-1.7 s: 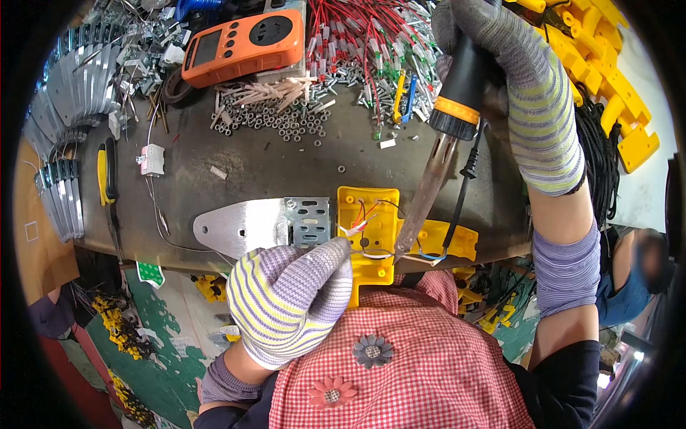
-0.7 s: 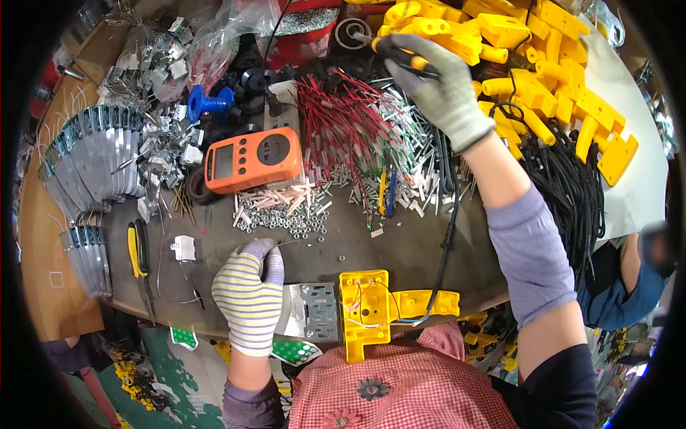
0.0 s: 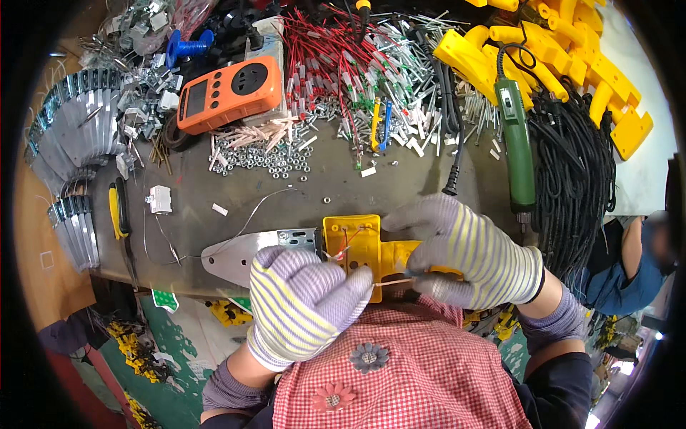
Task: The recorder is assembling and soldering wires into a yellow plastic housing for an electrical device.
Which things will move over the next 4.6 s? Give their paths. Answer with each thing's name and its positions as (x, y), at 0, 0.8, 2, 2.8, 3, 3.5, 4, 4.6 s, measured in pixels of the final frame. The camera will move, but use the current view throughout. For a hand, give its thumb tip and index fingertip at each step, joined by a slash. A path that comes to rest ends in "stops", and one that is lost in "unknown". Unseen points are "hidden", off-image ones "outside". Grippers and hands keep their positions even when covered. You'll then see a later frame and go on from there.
black power cord: (452, 179) (453, 179) (450, 176) (445, 175) (432, 194) (449, 168) stops
small white insulating sleeve: hidden hidden hidden hidden (408, 143) (437, 213) (420, 226) (401, 242)
left hand: (358, 295)/(368, 272) (349, 305)/(360, 278) (381, 249)/(389, 224) (382, 254)/(379, 245) (379, 248)/(382, 234) (375, 247)/(378, 233) (380, 248)/(379, 237) (383, 258)/(380, 245)
right hand: (415, 292)/(417, 262) (402, 291)/(404, 264) (399, 251)/(401, 231) (450, 206)/(454, 201) (416, 152)/(428, 141) (441, 223)/(441, 207) (424, 228)/(428, 214) (415, 246)/(421, 226)

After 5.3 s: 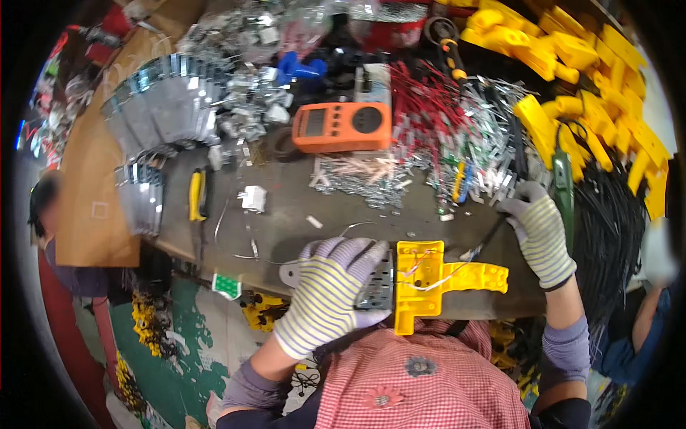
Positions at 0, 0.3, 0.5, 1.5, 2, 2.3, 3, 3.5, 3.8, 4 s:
yellow housing with metal plate: (418, 279) (410, 267) stops
white thermostat with probe wire: (253, 198) (253, 198) (251, 195) (472, 332) (477, 329) (466, 328) (473, 329) (514, 319) hidden hidden
left hand: (384, 316)/(379, 245) (371, 294)/(357, 236) (244, 195)/(229, 189) (320, 262)/(317, 246) (348, 288)/(355, 275) (343, 248)/(333, 247) (308, 301)/(321, 296) (367, 310)/(352, 233) stops
right hand: (513, 219)/(505, 206) (522, 224)/(513, 201) (514, 256)/(514, 236) (444, 348)/(448, 302) (455, 331)/(465, 316) (434, 327)/(437, 316) (440, 322)/(427, 307) (495, 311)/(485, 299) (469, 302)/(459, 291) (470, 298)/(460, 285)

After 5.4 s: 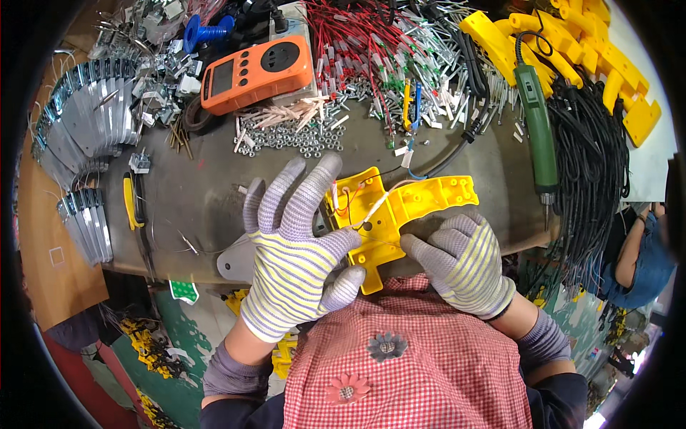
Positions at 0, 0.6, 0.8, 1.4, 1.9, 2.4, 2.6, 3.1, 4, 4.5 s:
white thermostat with probe wire: hidden hidden (423, 287) (409, 242) (394, 238) (376, 226) (379, 236) (378, 243) (381, 246) (386, 244)
left hand: (357, 268)/(348, 244) (356, 250)/(348, 229) (367, 265)/(352, 237) (371, 269)/(351, 226) (372, 271)/(355, 225) (367, 275)/(352, 230) (360, 267)/(346, 244) (352, 226)/(352, 201) (378, 258)/(346, 244) (345, 269)/(325, 240)
right hand: (422, 262)/(407, 240) (388, 291)/(391, 276) (414, 302)/(421, 254) (416, 265)/(414, 221) (395, 266)/(399, 237) (378, 246)/(384, 217) (381, 254)/(382, 218) (382, 261)/(380, 240) (395, 266)/(380, 206) outside

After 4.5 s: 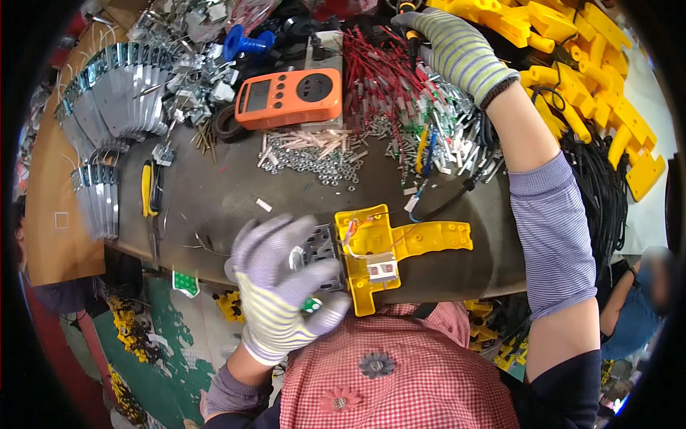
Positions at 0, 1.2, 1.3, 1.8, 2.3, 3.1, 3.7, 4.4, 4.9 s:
black and orange soldering iron: (412, 33) (468, 205) (467, 205) (467, 206) (466, 206) (466, 208) (468, 210) (480, 213) (527, 216)
thin solder wire: (198, 247) (219, 261) (219, 262) (219, 262) (213, 253) stops
left hand: (340, 292)/(326, 264) (318, 272)/(310, 265) (322, 273)/(314, 264) (320, 277)/(313, 268) (340, 247)/(333, 216) (346, 258)/(348, 249) (348, 266)/(355, 258) (353, 266)/(360, 256) (354, 267)/(361, 256)
right hand: (417, 37)/(394, 17) (525, 147)/(503, 144) (525, 150)/(503, 146) (525, 154)/(503, 148) (525, 148)/(499, 144) (525, 149)/(505, 149) (528, 153)/(504, 151) (543, 155)/(520, 148) (581, 178)/(554, 157)

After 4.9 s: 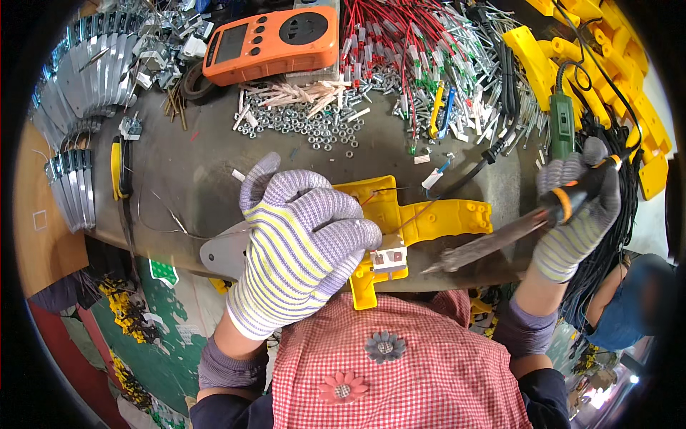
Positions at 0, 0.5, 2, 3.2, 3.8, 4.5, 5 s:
black and orange soldering iron: (560, 205) (585, 219) (518, 247) (521, 237) (511, 236) (508, 234) (502, 230)
thin solder wire: (188, 234) (188, 234) (188, 234) (196, 227) (197, 248) (162, 206) (196, 234)
small white insulating sleeve: (431, 179) (431, 179) (431, 179) (431, 179) (431, 179) (431, 179) (413, 202)
left hand: (357, 250)/(366, 236) (354, 253)/(363, 241) (359, 263)/(359, 257) (260, 235)/(253, 215) (319, 270)/(323, 256) (260, 219)/(256, 194) (403, 187)/(428, 167)
right hand: (615, 173)/(588, 143) (624, 233)/(609, 185) (569, 231)/(558, 220) (567, 228)/(557, 208) (559, 228)/(551, 204) (558, 222)/(550, 200) (550, 221)/(542, 197)

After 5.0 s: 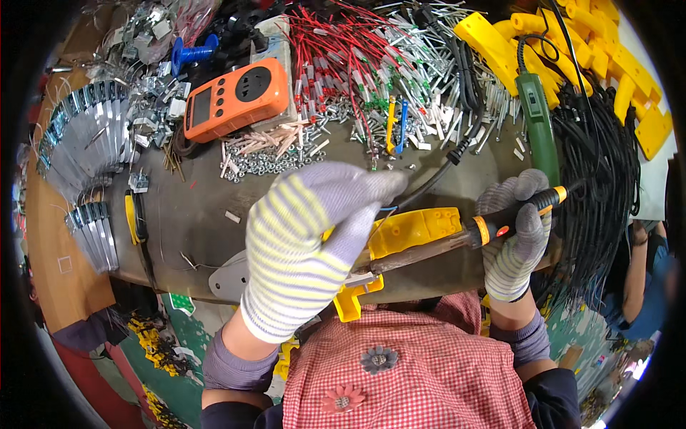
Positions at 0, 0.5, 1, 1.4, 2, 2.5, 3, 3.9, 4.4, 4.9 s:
black and orange soldering iron: (479, 231) (482, 230) (499, 225) (489, 230) (491, 233) (490, 233) (489, 229) (488, 221) (503, 222) (507, 233)
small white insulating sleeve: (369, 220) (356, 241) (354, 245) (357, 245) (363, 243) (363, 245) (363, 246) (366, 244) (363, 247) (364, 255)
left hand: (358, 207)/(379, 185) (351, 245)/(358, 212) (349, 254)/(354, 211) (348, 255)/(354, 207) (341, 261)/(355, 196) (340, 259)/(344, 189) (340, 256)/(343, 189) (342, 256)/(332, 180) (353, 260)/(337, 189) (356, 266)/(345, 197)
right hand: (527, 212)/(522, 188) (531, 210)/(526, 187) (544, 207)/(538, 188) (536, 213)/(533, 187) (538, 216)/(537, 190) (537, 218)/(534, 192) (534, 210)/(531, 186) (532, 195)/(524, 176) (543, 187)/(531, 178) (549, 192)/(535, 190)

